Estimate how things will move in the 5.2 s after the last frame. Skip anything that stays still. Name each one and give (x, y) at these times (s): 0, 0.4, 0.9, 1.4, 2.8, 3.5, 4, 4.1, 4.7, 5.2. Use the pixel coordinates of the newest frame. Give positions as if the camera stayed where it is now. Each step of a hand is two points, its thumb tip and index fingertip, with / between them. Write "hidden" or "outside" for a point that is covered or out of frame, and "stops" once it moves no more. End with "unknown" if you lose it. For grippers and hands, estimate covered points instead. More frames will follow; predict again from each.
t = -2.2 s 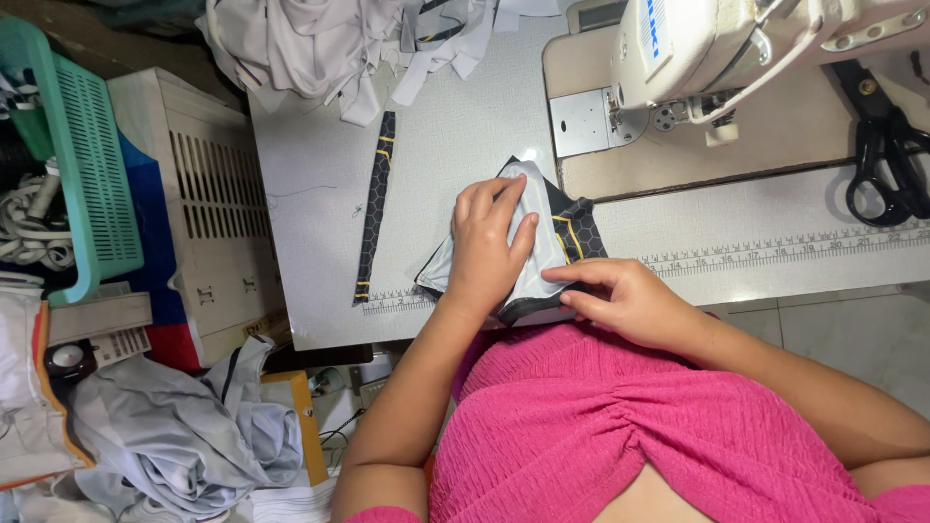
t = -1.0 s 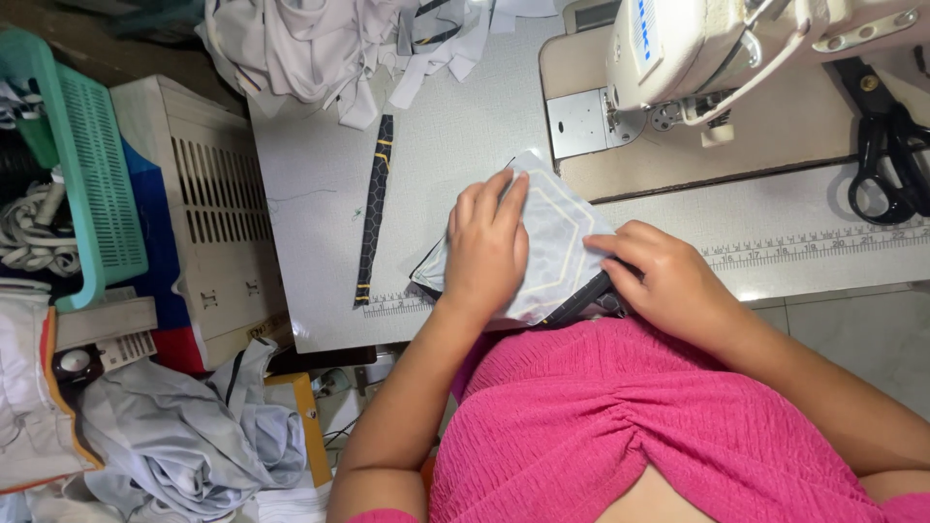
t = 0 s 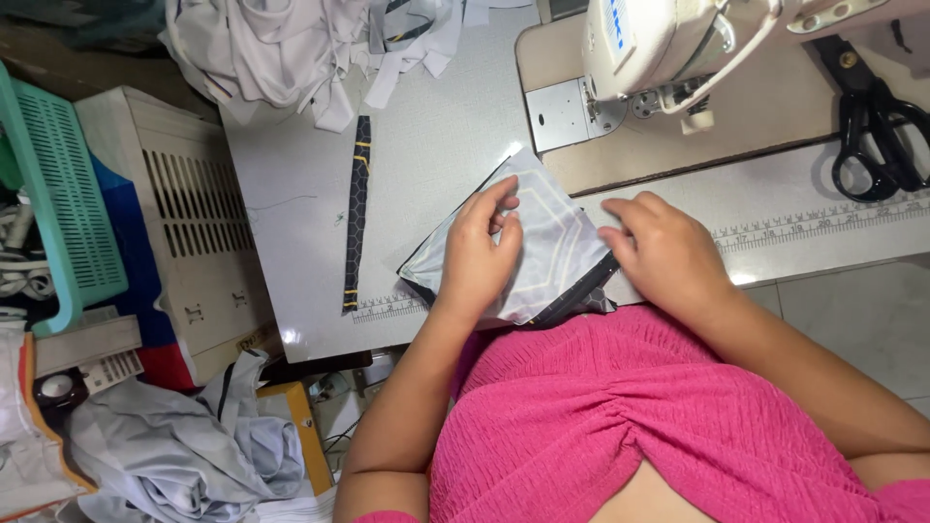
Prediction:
black hexagon-patterned fabric piece with pale lining: (535, 247) (494, 220) (547, 239) (547, 228) (626, 267) (669, 285) (668, 267) (665, 267) (664, 264) (662, 258)
left hand: (513, 219)/(514, 181) (580, 295)/(562, 221) (520, 252)/(530, 237) (459, 250)/(428, 213) (585, 303)/(577, 298) (619, 301)/(634, 296) (654, 414)/(661, 334) (635, 359)/(660, 334) (668, 396)/(674, 325) (642, 328)/(669, 320)
right hand: (602, 231)/(604, 210) (569, 239)/(574, 238) (599, 256)/(611, 207) (612, 220)/(624, 207) (662, 341)/(707, 274) (680, 314)/(752, 285) (691, 309)/(737, 275) (687, 314)/(742, 277) (683, 306)/(732, 268) (700, 282)/(731, 264)

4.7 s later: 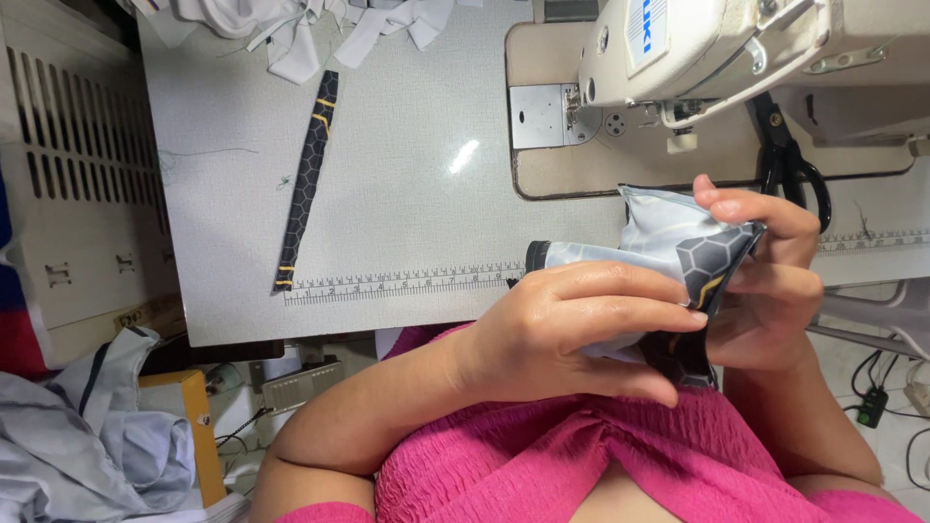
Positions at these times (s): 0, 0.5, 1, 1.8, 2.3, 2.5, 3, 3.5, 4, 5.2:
black hexagon-patterned fabric piece with pale lining: (674, 264) (674, 258) (660, 255) (646, 319) (606, 329) (596, 258) (597, 251) (595, 279) (584, 242) (625, 230)
left hand: (672, 393)/(692, 323) (657, 324)/(686, 317) (640, 309)/(645, 301) (600, 299)/(624, 319) (598, 289)/(632, 307) (586, 316)/(584, 209) (581, 299)/(572, 285) (565, 299)/(571, 279) (585, 313)/(533, 165) (606, 291)/(620, 210)
right hand: (677, 308)/(734, 274) (697, 286)/(734, 271) (640, 356)/(736, 273) (689, 302)/(664, 249) (605, 318)/(623, 297) (619, 301)/(615, 292) (636, 285)/(611, 253) (615, 290)/(612, 285) (613, 243)/(623, 242) (617, 228)/(637, 227)

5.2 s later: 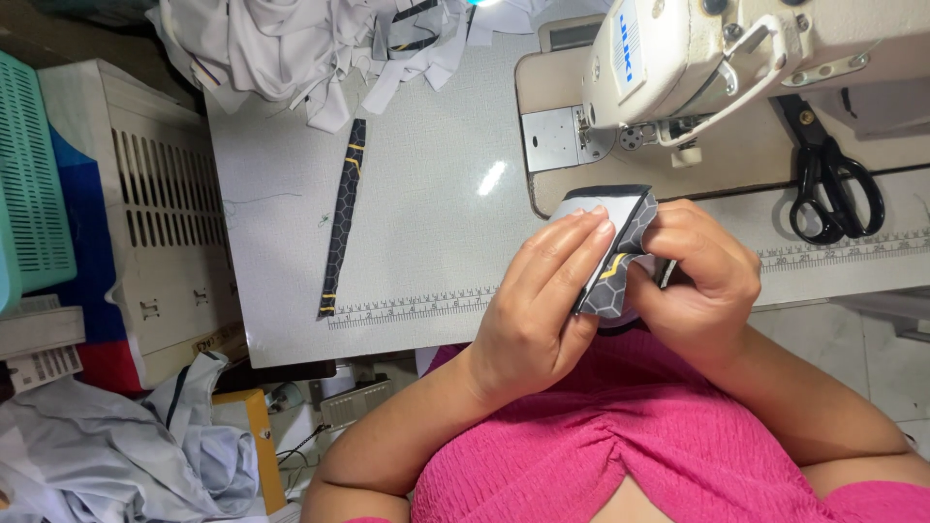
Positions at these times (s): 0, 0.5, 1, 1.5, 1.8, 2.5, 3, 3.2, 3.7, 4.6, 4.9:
black hexagon-patterned fabric piece with pale lining: (619, 250) (626, 248) (633, 244) (610, 289) (617, 284) (617, 280) (627, 253) (635, 254) (634, 259) (604, 277) (602, 275)
left hand: (596, 311)/(608, 232) (599, 299)/(614, 237) (643, 324)/(624, 234) (600, 295)/(607, 209) (618, 313)/(592, 288) (619, 304)/(607, 251) (619, 305)/(611, 248) (601, 286)/(623, 252) (609, 286)/(620, 253) (583, 276)/(597, 261) (590, 278)/(595, 262)
right hand: (618, 247)/(636, 245) (632, 246)/(640, 255) (640, 248)/(655, 261) (644, 290)/(647, 282) (634, 289)/(645, 290) (641, 284)/(649, 284) (644, 249)/(647, 256) (641, 250)/(652, 259) (635, 260)/(648, 261) (614, 270)/(619, 269) (611, 269)/(618, 265)

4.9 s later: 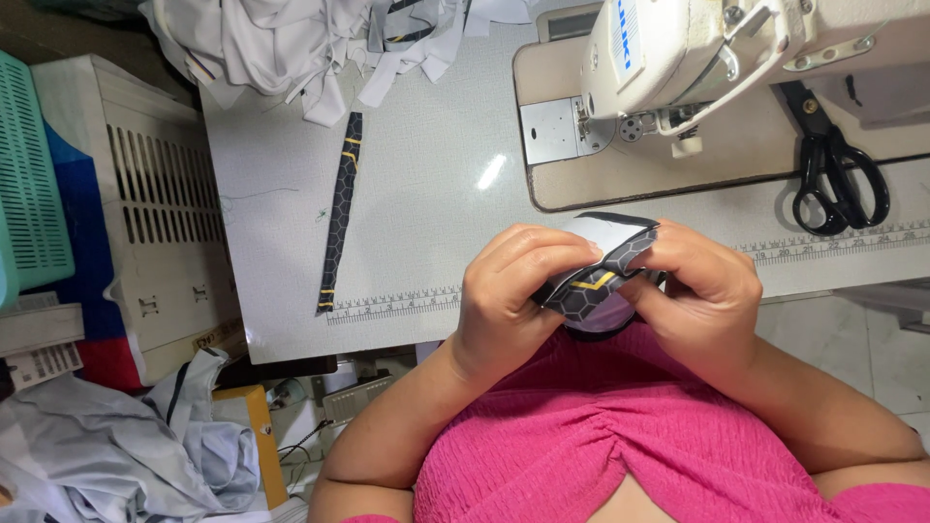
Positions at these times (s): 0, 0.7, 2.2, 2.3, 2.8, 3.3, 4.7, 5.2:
black hexagon-patterned fabric piece with pale lining: (602, 272) (579, 255) (470, 187) (475, 185) (504, 185) (516, 184) (511, 179) (519, 227)
large black tailor's scissors: (821, 141) (821, 141) (664, 350) (661, 352) (661, 348) (657, 347) (648, 341) (713, 347)
left hand: (590, 275)/(594, 259) (558, 283)/(570, 266) (456, 203)/(460, 195) (463, 199)/(466, 193) (488, 202)/(489, 190) (497, 204)/(491, 187) (498, 196)/(488, 179) (505, 208)/(501, 209)
right hand: (611, 266)/(618, 261) (787, 193)/(770, 192) (761, 430)/(687, 398) (755, 428)/(680, 394) (734, 424)/(685, 393) (731, 417)/(686, 401) (722, 420)/(688, 400) (781, 447)/(722, 378)

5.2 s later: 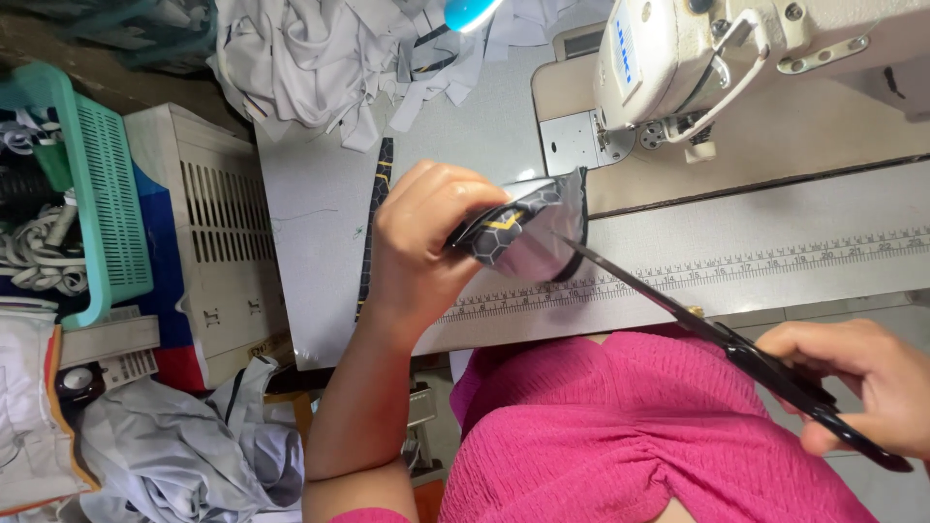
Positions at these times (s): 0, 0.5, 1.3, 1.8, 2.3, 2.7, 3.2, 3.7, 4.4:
black hexagon-patterned fabric piece with pale lining: (520, 225) (532, 242) (533, 253) (537, 255) (569, 278) (589, 249) (588, 240) (577, 248) (562, 253)
large black tailor's scissors: (727, 340) (743, 340) (741, 331) (747, 336) (886, 180) (840, 142) stops
left hand: (507, 208)/(503, 209) (529, 227)/(520, 224) (527, 234)/(531, 235) (532, 236)/(530, 235) (545, 245)/(535, 229) (549, 234)/(540, 223) (536, 234)/(527, 228) (547, 234)/(540, 221) (572, 241)/(560, 224)
right hand: (810, 446)/(751, 378) (837, 453)/(775, 386) (818, 439)/(778, 368) (832, 448)/(789, 376) (854, 246)/(892, 216) (830, 207)/(855, 169) (658, 245)/(663, 225) (621, 355)/(606, 327) (581, 242)/(586, 240)

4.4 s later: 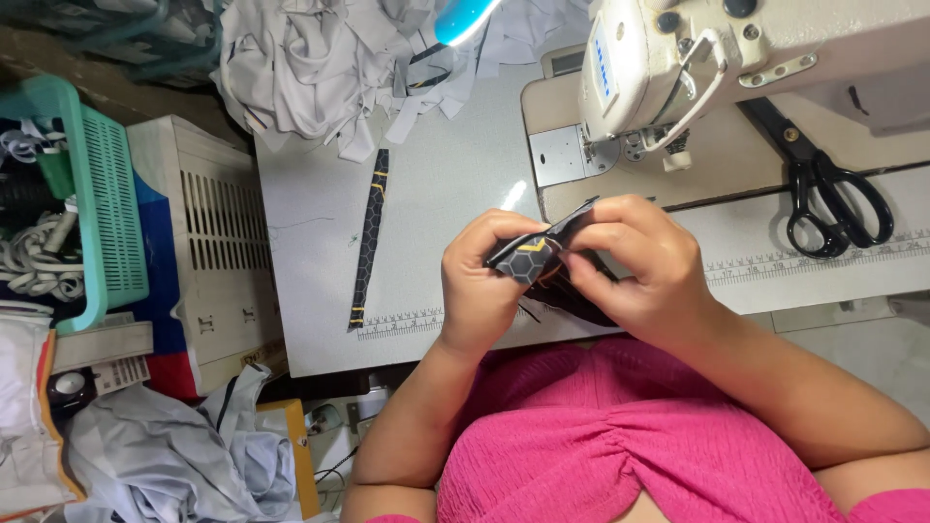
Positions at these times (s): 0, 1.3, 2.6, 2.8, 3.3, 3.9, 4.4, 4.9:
black hexagon-patterned fabric piece with pale lining: (549, 256) (543, 254) (542, 283) (506, 290) (515, 265) (522, 269) (526, 270) (516, 270)
large black tailor's scissors: (805, 161) (805, 161) (805, 161) (807, 160) (810, 163) (730, 273) (690, 256) (689, 263)
left hand: (559, 245)/(547, 229) (546, 231)/(532, 219) (529, 226)/(521, 217) (522, 227)/(530, 205) (539, 219)/(543, 167) (529, 226)/(521, 222) (539, 253)/(534, 212) (530, 256)/(533, 214)
right hand: (567, 245)/(571, 243) (550, 231)/(546, 223) (663, 251)/(630, 229) (808, 224)/(815, 191) (807, 232)/(836, 211) (775, 344)/(770, 300) (742, 329)/(743, 276) (748, 330)/(745, 277)

